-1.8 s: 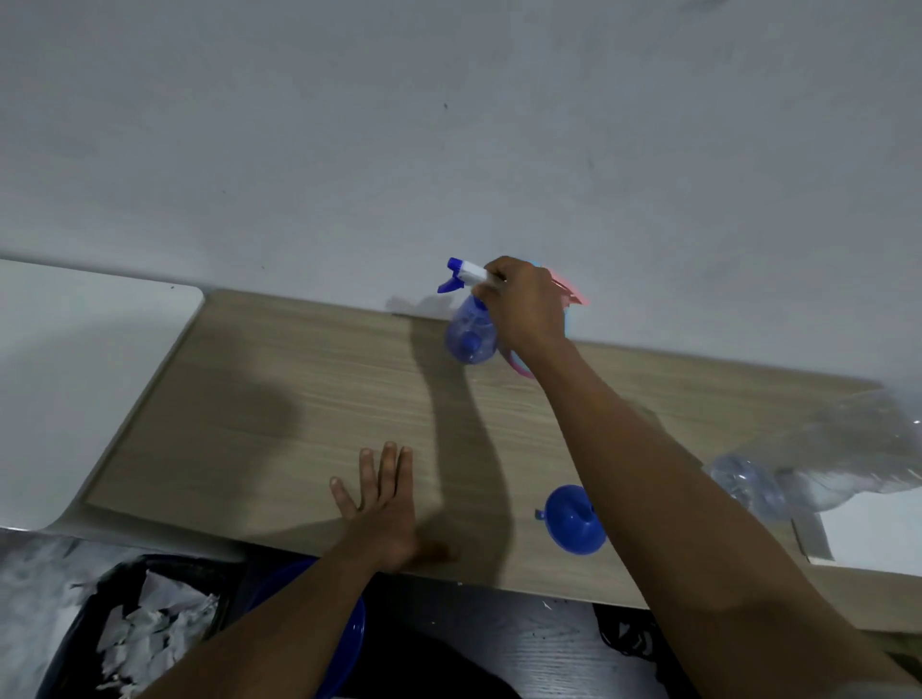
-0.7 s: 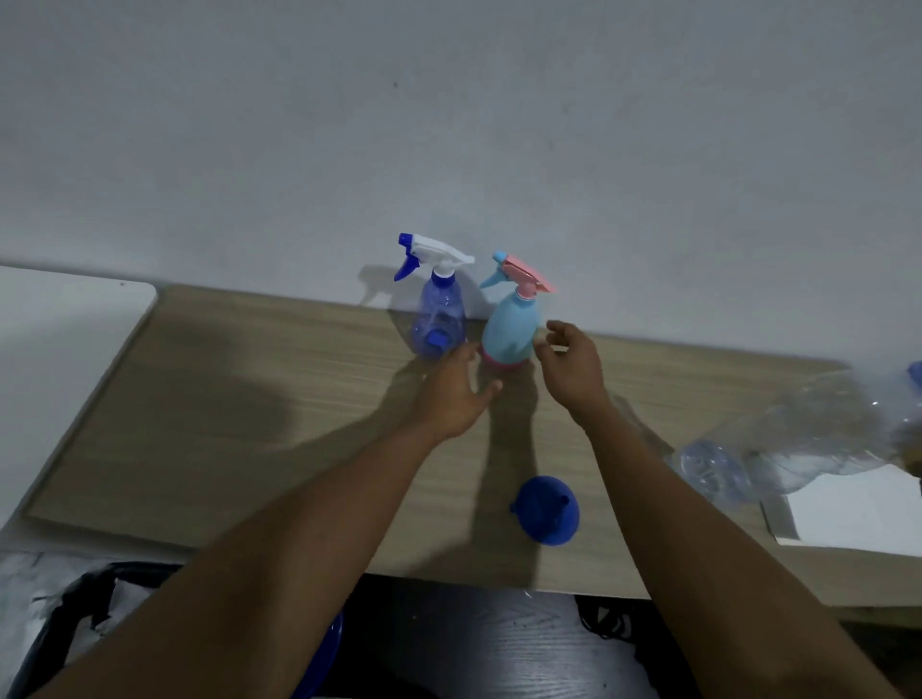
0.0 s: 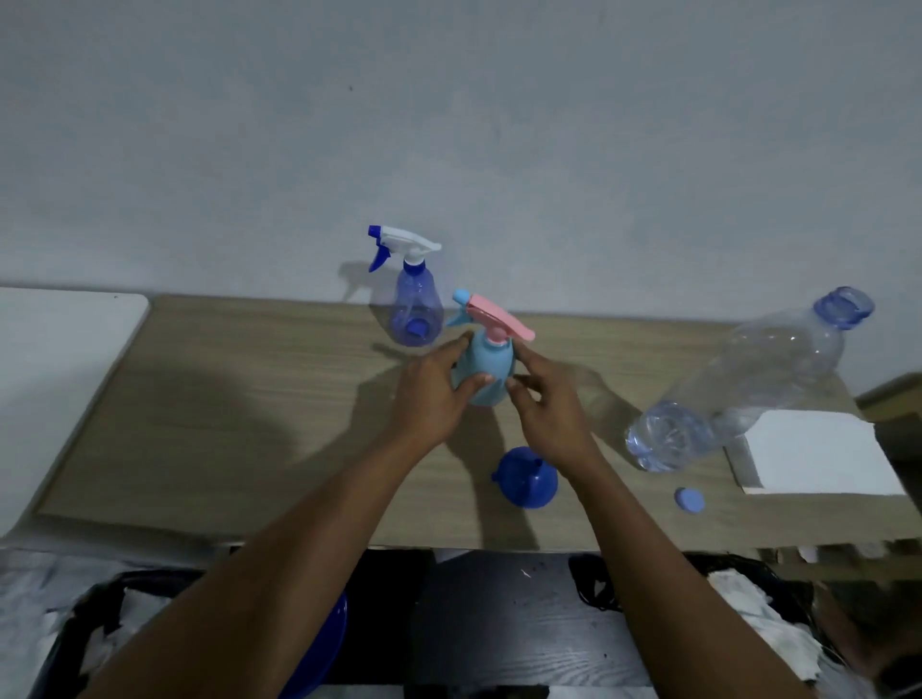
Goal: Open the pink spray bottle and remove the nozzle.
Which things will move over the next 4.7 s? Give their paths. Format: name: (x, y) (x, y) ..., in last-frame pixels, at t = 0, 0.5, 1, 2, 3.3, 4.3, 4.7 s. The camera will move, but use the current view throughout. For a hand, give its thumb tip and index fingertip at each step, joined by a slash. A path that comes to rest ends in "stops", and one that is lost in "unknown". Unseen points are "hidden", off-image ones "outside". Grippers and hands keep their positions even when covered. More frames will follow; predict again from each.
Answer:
light blue bottle with pink base: (486, 369) (447, 564) (427, 593) (437, 584) (431, 583) (432, 594) (437, 596)
pink spray nozzle: (491, 316) (453, 473) (446, 489) (443, 515) (432, 533) (441, 498) (479, 500)
left hand: (493, 372)/(472, 339) (465, 498)/(443, 447) (464, 499)/(455, 453) (457, 501)/(448, 447) (464, 496)/(446, 445) (470, 502)/(452, 459) (465, 503)/(452, 457)
right hand: (511, 383)/(509, 342) (487, 506)/(477, 467) (444, 477)/(471, 458) (444, 476)/(470, 452) (444, 472)/(464, 443) (457, 435)/(467, 419) (478, 417)/(487, 406)

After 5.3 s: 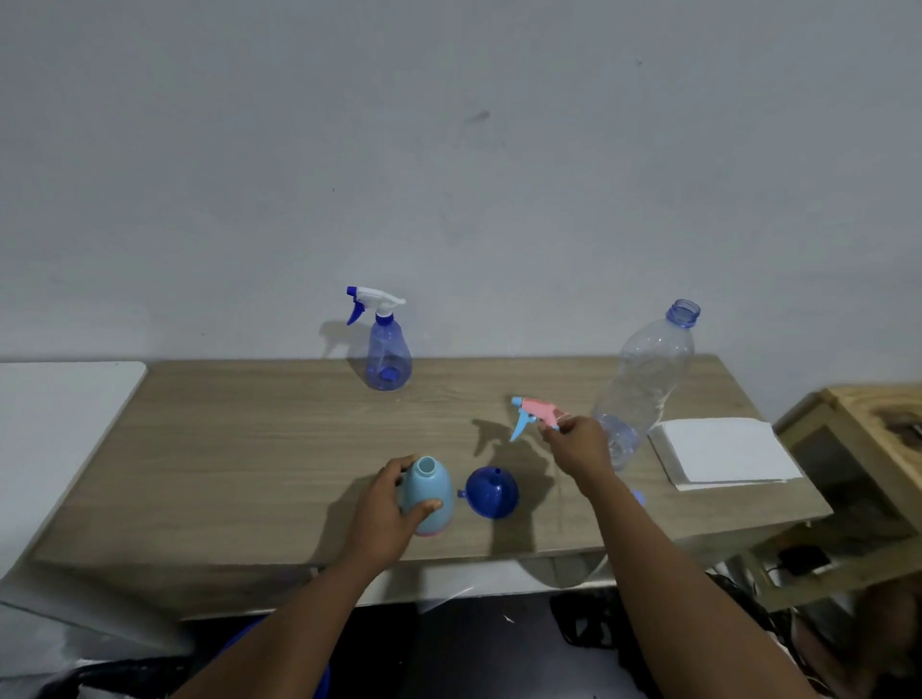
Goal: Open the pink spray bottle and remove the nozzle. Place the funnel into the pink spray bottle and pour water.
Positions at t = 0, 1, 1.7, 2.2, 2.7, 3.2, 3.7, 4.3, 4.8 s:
light blue bottle with pink base: (426, 496) (427, 493) (448, 493) (480, 482) (481, 484) (486, 486) (500, 487) (518, 492) (519, 496)
pink spray nozzle: (539, 414) (552, 442) stops
blue funnel: (491, 491) (488, 481) (507, 445) (511, 427) (485, 429) (492, 437) stops
large clear water bottle: (643, 382) (643, 382) (643, 382) (643, 382) (643, 382) (643, 382) (644, 387) (636, 406) (652, 476)
left hand: (439, 503)/(422, 463) (437, 503)/(419, 462) (461, 502)/(446, 462) (495, 488)/(479, 449) (491, 490)/(483, 457) (498, 492)/(477, 456) (507, 485)/(491, 459) (542, 471)/(468, 415) (547, 464)/(493, 423)
right hand: (539, 423)/(551, 441) (474, 505)/(497, 471) (494, 458)/(525, 426) (482, 435)/(511, 377) (451, 450)/(483, 378) (597, 416)/(626, 410) (628, 379)/(680, 352) (631, 382)/(639, 317) (600, 452)/(579, 393)

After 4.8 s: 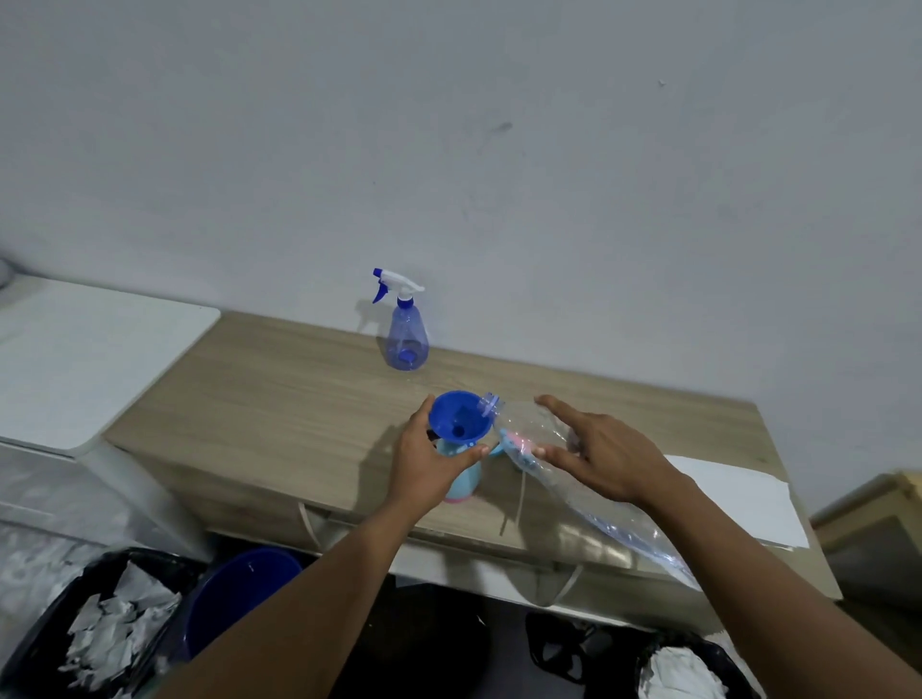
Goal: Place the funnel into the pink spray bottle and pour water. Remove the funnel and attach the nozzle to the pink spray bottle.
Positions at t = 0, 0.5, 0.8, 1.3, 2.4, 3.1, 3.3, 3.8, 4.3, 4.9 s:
light blue bottle with pink base: (461, 473) (459, 473) (459, 473) (461, 473) (464, 472) (465, 470) (461, 469) (455, 472) (449, 461) (392, 440)
blue funnel: (460, 418) (460, 418) (460, 418) (460, 418) (460, 418) (460, 418) (460, 418) (461, 419) (466, 387) (443, 451)
large clear water bottle: (588, 483) (604, 481) (613, 480) (621, 468) (624, 405) (614, 403) stops
left hand: (491, 449)/(456, 403) (493, 448)/(452, 400) (492, 450)/(460, 402) (494, 451)/(464, 407) (498, 454)/(461, 398) (494, 456)/(453, 398) (496, 472)/(424, 396) (461, 463)/(453, 441) (460, 462)/(450, 433) (403, 442)/(391, 411)
right hand: (537, 445)/(538, 390) (532, 451)/(532, 399) (535, 448)/(532, 396) (537, 444)/(532, 395) (622, 380)/(667, 344) (612, 401)/(673, 386) (564, 434)/(592, 422) (444, 454)/(480, 382) (449, 412)/(502, 369) (441, 480)/(465, 444)

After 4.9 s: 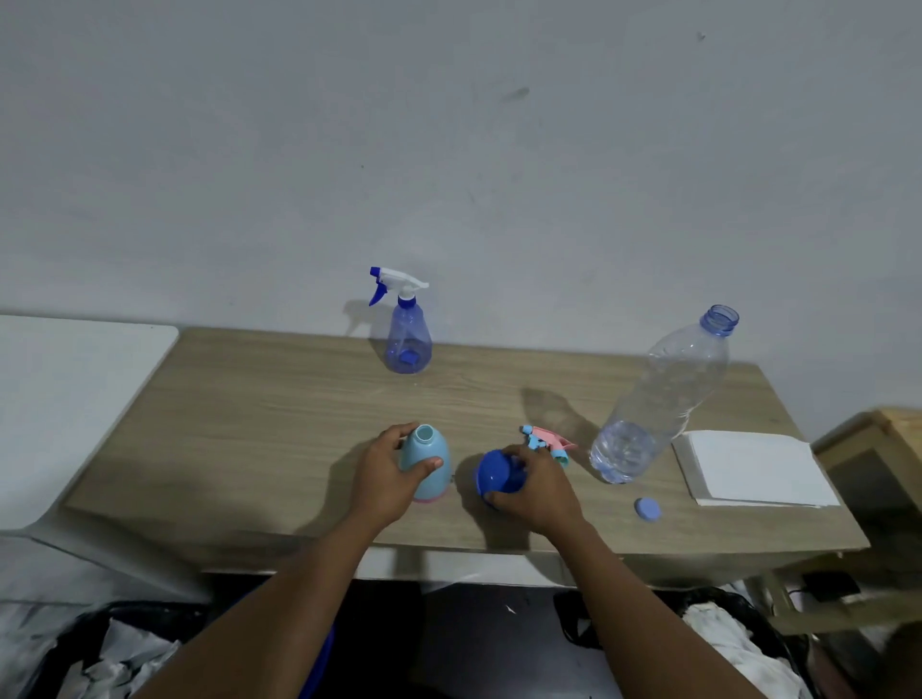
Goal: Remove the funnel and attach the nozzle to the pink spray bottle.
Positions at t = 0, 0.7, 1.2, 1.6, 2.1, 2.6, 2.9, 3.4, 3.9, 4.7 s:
pink spray nozzle: (549, 440) (543, 437) (539, 425) (503, 330) (448, 359) (429, 421) (436, 417) (442, 415) stops
left hand: (439, 463)/(419, 429) (439, 457)/(420, 422) (439, 458)/(421, 422) (442, 464)/(427, 431) (447, 464)/(428, 431) (432, 473)/(428, 429) (441, 463)/(434, 431) (428, 479)/(428, 430) (434, 466)/(427, 434) (429, 454)/(429, 430)
right hand: (486, 498)/(502, 453) (552, 433)/(557, 443) (544, 439)/(554, 432) (495, 360)/(506, 340) (441, 387)/(453, 372) (425, 442)/(435, 425) (414, 442)/(440, 425) (419, 452)/(444, 425) (420, 439)/(438, 428) (420, 434)/(438, 429)

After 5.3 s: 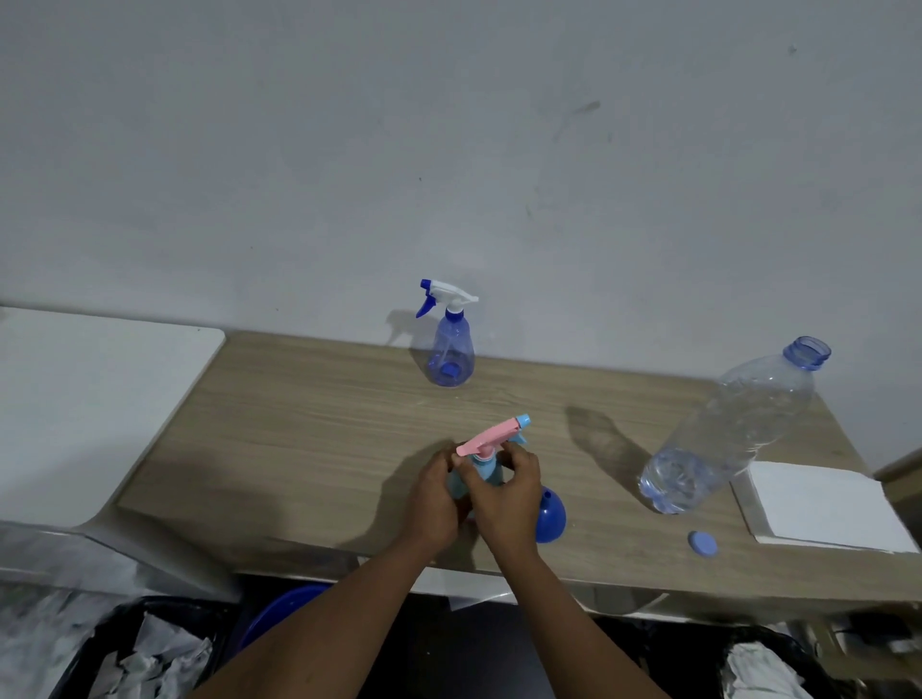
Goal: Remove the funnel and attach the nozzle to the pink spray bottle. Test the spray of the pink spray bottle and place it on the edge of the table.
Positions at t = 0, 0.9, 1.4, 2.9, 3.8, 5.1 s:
light blue bottle with pink base: (465, 483) (465, 477) (471, 482) (611, 507) (503, 348) (526, 357)
pink spray nozzle: (493, 437) (492, 434) (503, 432) (621, 403) (505, 298) (527, 308)
small blue bottle cap: (703, 543) (703, 543) (703, 543) hidden hidden (733, 542)
left hand: (461, 461)/(475, 452) (466, 460)/(475, 460) (441, 516)/(417, 458) (479, 526)/(421, 452) (487, 532)/(424, 445) (757, 456)/(690, 374)
right hand: (465, 456)/(491, 448) (470, 453)/(491, 449) (482, 439)/(511, 411) (606, 391)/(618, 412) (515, 313)/(514, 308) (715, 542)/(705, 533)

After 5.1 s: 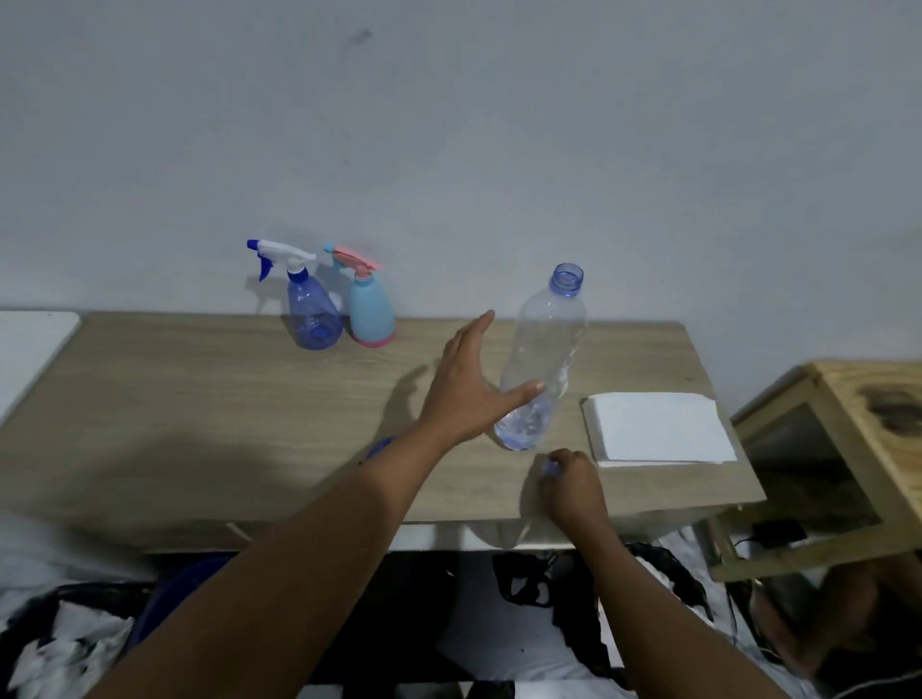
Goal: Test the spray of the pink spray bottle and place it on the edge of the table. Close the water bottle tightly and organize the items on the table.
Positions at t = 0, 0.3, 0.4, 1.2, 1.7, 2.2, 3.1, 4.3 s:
blue funnel: (380, 448) (380, 448) (380, 448) (380, 448) (380, 448) (380, 448) (380, 448) (403, 427)
small blue bottle cap: (550, 468) (612, 344) (624, 294) (589, 274) (587, 275) (582, 271) (574, 275) (560, 276)
left hand: (540, 385)/(489, 312) (592, 362)/(532, 285) (586, 355)/(536, 286) (580, 354)/(539, 290) (576, 350)/(536, 286) (576, 350)/(536, 288) (581, 368)/(518, 281) (414, 448)/(392, 411)
right hand: (554, 471)/(548, 465) (605, 346)/(611, 335) (615, 297)/(620, 280) (564, 284)/(558, 263) (564, 292)/(557, 266) (552, 282)/(545, 264) (581, 290)/(594, 266) (486, 410)/(530, 380)

